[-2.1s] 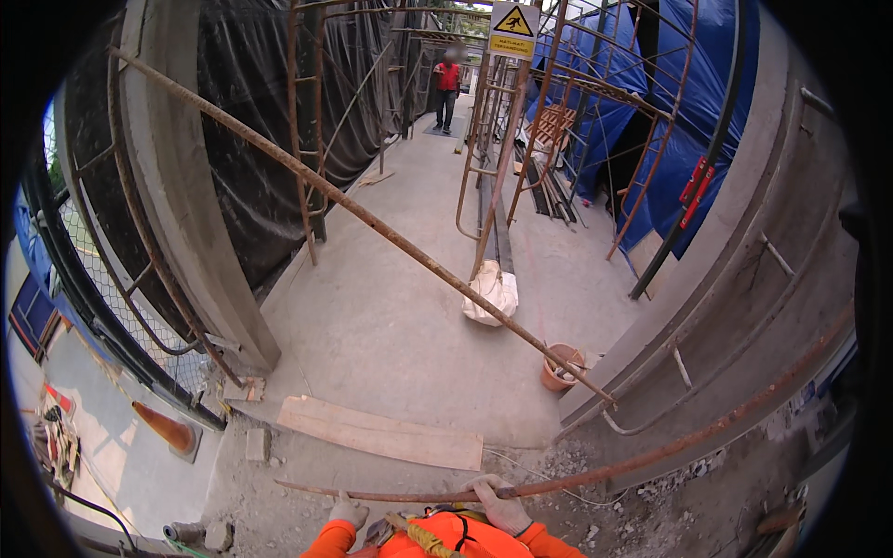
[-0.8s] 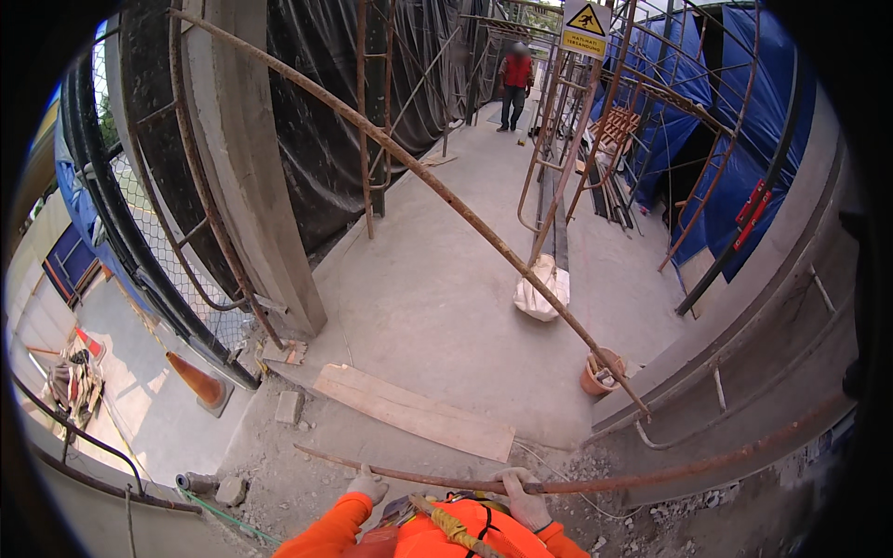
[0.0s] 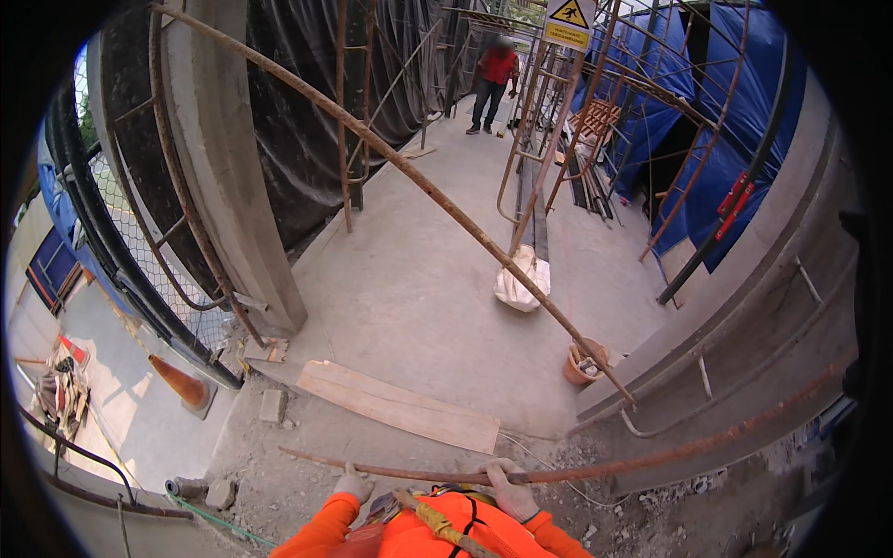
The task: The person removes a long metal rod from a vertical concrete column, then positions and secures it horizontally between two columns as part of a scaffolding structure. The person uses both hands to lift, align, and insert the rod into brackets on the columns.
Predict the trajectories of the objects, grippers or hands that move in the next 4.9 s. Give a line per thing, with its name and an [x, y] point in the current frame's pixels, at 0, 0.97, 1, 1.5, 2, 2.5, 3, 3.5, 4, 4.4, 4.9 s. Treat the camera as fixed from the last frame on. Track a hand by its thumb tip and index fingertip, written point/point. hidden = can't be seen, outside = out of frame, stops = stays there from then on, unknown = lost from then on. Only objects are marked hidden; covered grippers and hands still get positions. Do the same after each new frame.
left hand: [369, 484]/[348, 464] [372, 484]/[345, 464] [372, 484]/[346, 463] [372, 485]/[348, 463] [372, 482]/[347, 464] [371, 482]/[346, 464] [376, 480]/[354, 467] [382, 485]/[355, 467] [371, 365]/[282, 313] [564, 485]/[153, 159] [535, 451]/[549, 398]

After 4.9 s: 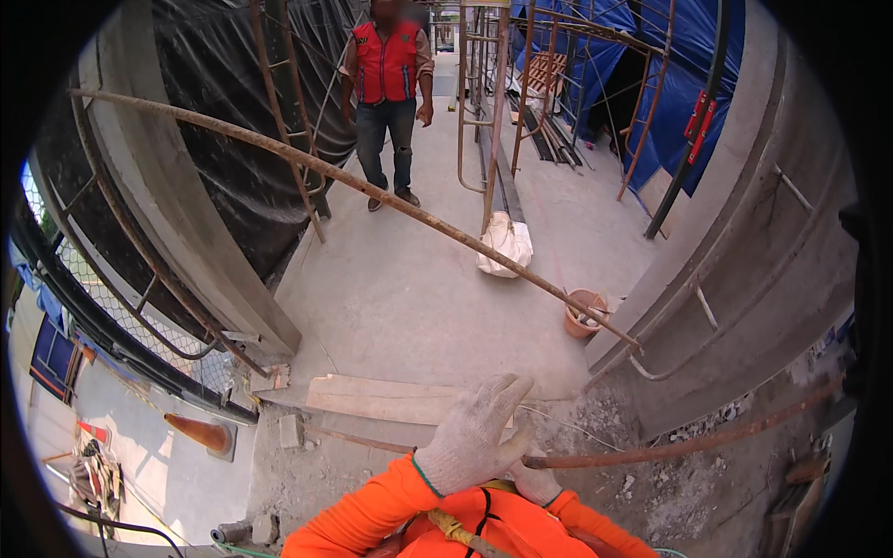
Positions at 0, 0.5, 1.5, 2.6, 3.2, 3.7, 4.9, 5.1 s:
long rusty metal rod: [551, 462] [585, 466] [623, 427] [614, 326] [506, 353] [515, 372] [478, 272] [465, 249]
left hand: [527, 433]/[529, 375] [577, 489]/[579, 463] [476, 460]/[462, 459] [518, 407]/[504, 375] [481, 372]/[480, 361] [497, 386]/[495, 373] [462, 297]/[461, 250] [454, 275]/[453, 229]
right hand: [502, 458]/[498, 457] [494, 474]/[492, 469] [710, 399]/[682, 401] [597, 320]/[581, 331] [790, 271]/[805, 273] [783, 246]/[784, 250] stops

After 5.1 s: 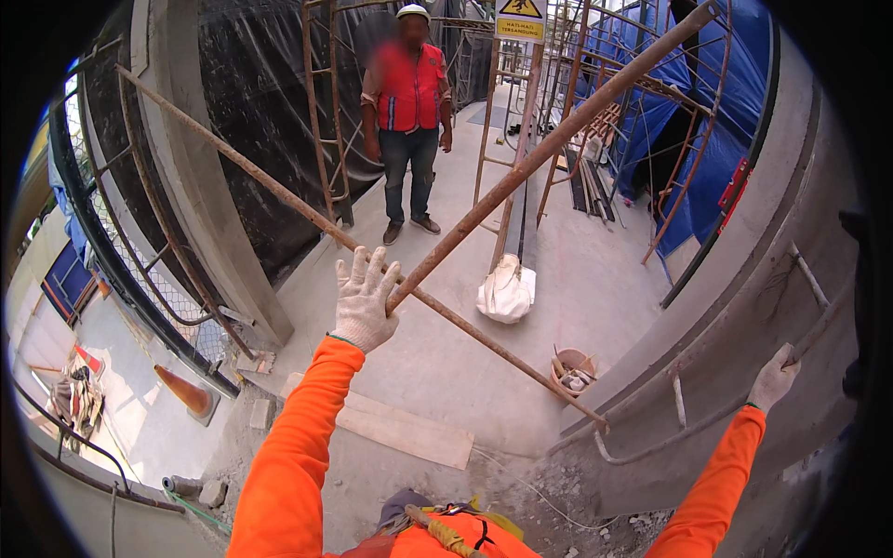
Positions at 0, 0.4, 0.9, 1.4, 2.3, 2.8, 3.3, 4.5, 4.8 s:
long rusty metal rod: [405, 289] [429, 288] stops
left hand: [389, 312]/[395, 268] [411, 309]/[410, 277] [412, 307]/[410, 285] stops

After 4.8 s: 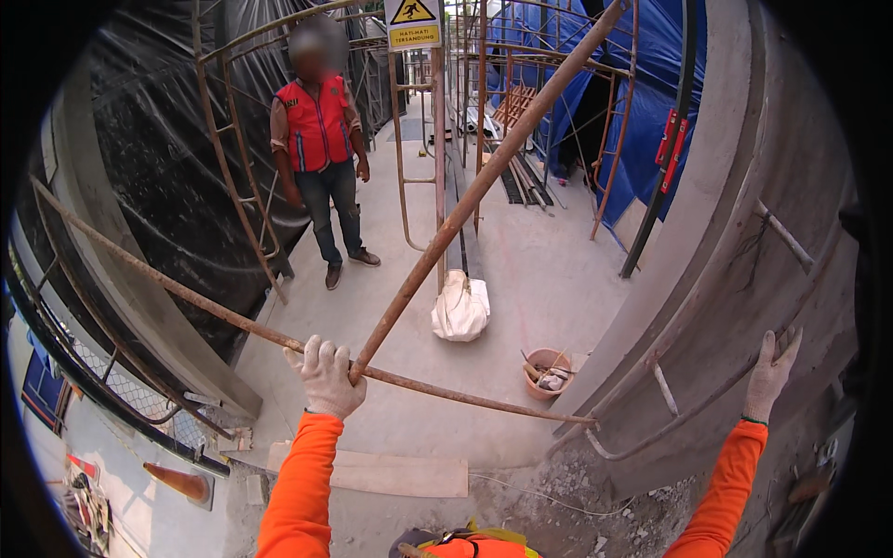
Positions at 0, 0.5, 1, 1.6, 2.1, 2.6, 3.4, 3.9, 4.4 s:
right hand: [771, 333]/[794, 327] [776, 317]/[774, 323] stops

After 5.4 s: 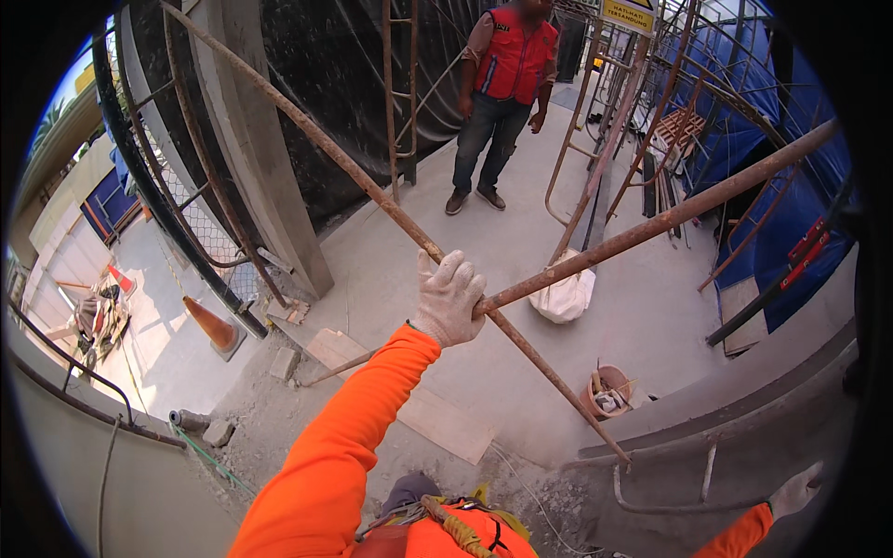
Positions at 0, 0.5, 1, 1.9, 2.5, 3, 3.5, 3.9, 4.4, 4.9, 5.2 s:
long rusty metal rod: [493, 303] [490, 302] [491, 300] [493, 306] [535, 337] [547, 385] [528, 362] [542, 372] [546, 372] [558, 383] [690, 408]
left hand: [478, 307]/[480, 287] [477, 306]/[478, 289] [479, 304]/[477, 288] [471, 312]/[479, 292] [465, 350]/[493, 317] [417, 394]/[406, 390] [435, 387]/[421, 388] [435, 397]/[423, 398] [422, 409]/[409, 407] [413, 417]/[400, 417] [434, 419]/[419, 416]

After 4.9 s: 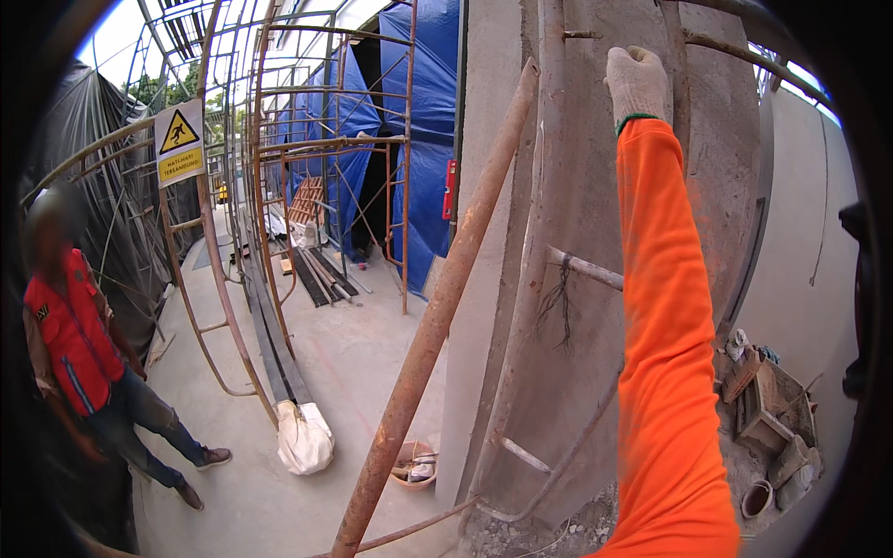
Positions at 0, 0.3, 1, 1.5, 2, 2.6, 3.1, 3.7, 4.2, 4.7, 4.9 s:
long rusty metal rod: [349, 537] [375, 553] outside outside [378, 548] outside outside outside hidden hidden hidden
right hand: [613, 49]/[634, 47] [585, 115]/[534, 119] [582, 83]/[551, 95] [568, 84]/[537, 96] [539, 83]/[514, 108] [591, 51]/[618, 36] [367, 556]/[359, 546] outside outside unknown

